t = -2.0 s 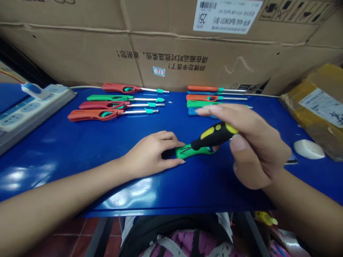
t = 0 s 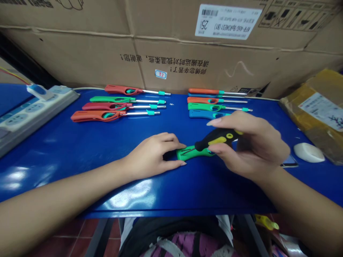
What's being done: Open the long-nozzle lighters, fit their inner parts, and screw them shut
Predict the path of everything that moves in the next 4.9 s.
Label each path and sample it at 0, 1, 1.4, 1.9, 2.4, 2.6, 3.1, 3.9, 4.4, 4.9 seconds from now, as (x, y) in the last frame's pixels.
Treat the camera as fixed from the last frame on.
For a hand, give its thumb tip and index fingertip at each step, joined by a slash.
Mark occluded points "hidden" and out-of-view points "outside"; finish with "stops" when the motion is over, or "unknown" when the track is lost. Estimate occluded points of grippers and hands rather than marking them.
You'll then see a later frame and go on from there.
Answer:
black and yellow screwdriver: (212, 140) (212, 138) (212, 143) (211, 143) (211, 141) (207, 144) (206, 147) (206, 147) (209, 148) (209, 141)
green long-nozzle lighter: (201, 152) (201, 152) (200, 153) (201, 153) (201, 153) (199, 153) (192, 153) (193, 154) (191, 153) (200, 153)
right hand: (207, 146)/(209, 123) (218, 143)/(205, 116) (214, 151)/(201, 123) (216, 155)/(209, 120) (221, 149)/(210, 122) (207, 150)/(200, 134) (199, 157)/(196, 140) (202, 156)/(197, 130) (201, 158)/(196, 137) (211, 148)/(208, 127)

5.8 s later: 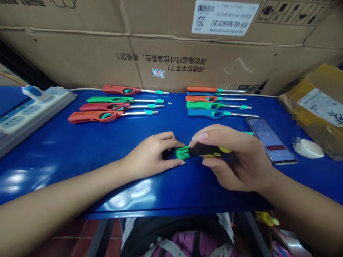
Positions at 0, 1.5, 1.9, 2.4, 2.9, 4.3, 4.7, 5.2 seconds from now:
black and yellow screwdriver: (205, 150) (214, 126) (209, 121) stops
green long-nozzle lighter: (188, 153) (175, 127) (182, 144) (184, 148) (179, 145) (211, 94) stops
orange long-nozzle lighter body: (99, 116) (99, 116) (99, 116) (99, 116) (99, 116) (99, 116) (99, 116) (81, 113)
left hand: (184, 162)/(186, 150) (172, 138)/(168, 125) (183, 137)/(179, 158) (186, 142)/(180, 162) (184, 138)/(177, 159) (207, 97)/(208, 89) (202, 96)/(206, 85) (137, 116)/(140, 111)
right hand: (201, 160)/(191, 146) (222, 124)/(217, 125) (205, 139)/(200, 135) (205, 143)/(199, 143) (200, 144)/(194, 142) (212, 122)/(206, 120) (217, 121)/(211, 121) (217, 122)/(211, 121)

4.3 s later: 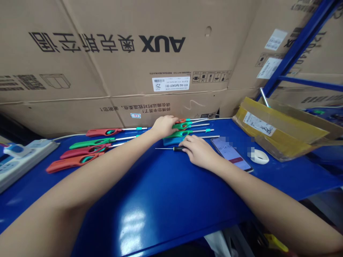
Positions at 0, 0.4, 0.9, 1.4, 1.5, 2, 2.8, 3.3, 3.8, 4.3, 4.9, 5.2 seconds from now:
orange long-nozzle lighter body: (74, 161) (74, 161) (63, 166) (104, 170) (126, 180) (138, 181) (159, 186) (164, 185) (160, 180) (158, 177) stops
orange lighter casing half: hidden hidden hidden hidden hidden hidden (149, 183) (154, 170) (166, 209) (166, 202) stops
clear lighter gas tank: hidden hidden hidden hidden hidden hidden hidden (150, 183) (150, 183) (152, 176) (151, 179) (151, 180)
teal lighter trigger: hidden hidden hidden hidden hidden (148, 183) (175, 184) (175, 182) (173, 178) (174, 175) hidden hidden
left hand: (178, 129)/(178, 122) (171, 130)/(172, 121) (117, 155)/(121, 150) (152, 187)/(160, 166) (145, 192)/(155, 166) (137, 187)/(144, 178) (147, 189)/(155, 177) (147, 169)/(154, 167) (155, 203)/(157, 202) (155, 184)/(161, 177) (157, 183)/(158, 180) (156, 184)/(162, 176)
right hand: (183, 149)/(179, 148) (186, 147)/(184, 147) (187, 148)/(184, 147) (173, 160)/(170, 156) (169, 177)/(167, 168) (169, 189)/(168, 176) (171, 179)/(173, 178) (171, 169)/(167, 163) (174, 184)/(179, 180) (169, 183)/(173, 176) (165, 184)/(168, 179) (165, 184)/(167, 178)

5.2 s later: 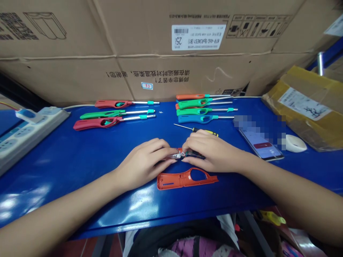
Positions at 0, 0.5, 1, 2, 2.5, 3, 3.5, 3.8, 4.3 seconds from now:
orange long-nozzle lighter body: (176, 152) (177, 152) (176, 153) (178, 147) (172, 141) stops
clear lighter gas tank: (171, 156) (171, 158) (156, 156) (163, 159) (163, 159) (162, 156) (160, 151) (159, 155) (164, 153)
left hand: (173, 160)/(179, 153) (171, 162)/(176, 157) (165, 158)/(168, 155) (165, 153)/(175, 148) (162, 148)/(167, 143) (164, 159)/(161, 156) (161, 155)/(166, 152) (163, 155)/(167, 154) (171, 183)/(166, 178)
right hand: (184, 162)/(185, 156) (187, 158)/(187, 161) (191, 157)/(191, 160) (193, 152)/(191, 149) (193, 147)/(193, 146) (200, 156)/(203, 160) (200, 154)/(202, 156) (196, 161)/(202, 159) (209, 158)/(208, 159)

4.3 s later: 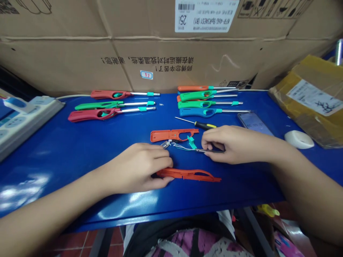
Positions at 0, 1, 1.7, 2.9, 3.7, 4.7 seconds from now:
orange lighter casing half: (186, 174) (170, 155) (170, 155) stops
metal lighter nozzle with wires: (206, 151) (204, 153) (201, 151) (187, 156) (191, 153) (188, 151)
left hand: (171, 178)/(166, 172) (160, 160)/(161, 156) (161, 164)/(161, 157) (168, 161)/(169, 159) (173, 150)/(175, 146) (171, 148)/(173, 146)
right hand: (211, 153)/(211, 154) (211, 155)/(204, 157) (207, 151)/(203, 156) (192, 158)/(189, 160) (191, 160)/(191, 158) (193, 154)/(191, 157)

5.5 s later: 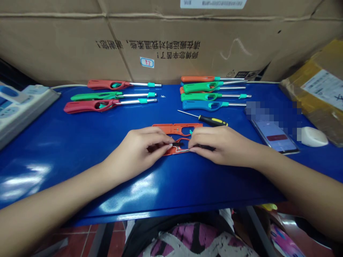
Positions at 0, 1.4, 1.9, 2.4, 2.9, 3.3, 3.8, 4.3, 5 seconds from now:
metal lighter nozzle with wires: (190, 150) hidden (189, 149) (200, 150) (194, 151) (203, 150) stops
teal lighter trigger: (191, 132) (191, 132) (191, 132) (191, 132) (191, 132) (193, 133) (194, 135) (194, 132) (188, 144)
left hand: (170, 145)/(176, 144) (172, 150)/(177, 146) (172, 150)/(175, 149) (172, 151)/(176, 149) (173, 155)/(174, 150) (174, 148)/(178, 148) stops
right hand: (194, 149)/(193, 153) (188, 159)/(179, 153) (193, 165)/(195, 166) (195, 154)/(196, 153) (197, 151)/(198, 156) (198, 140)/(197, 142) (197, 139)/(202, 136) (196, 137)/(198, 135) (190, 144)/(191, 148)

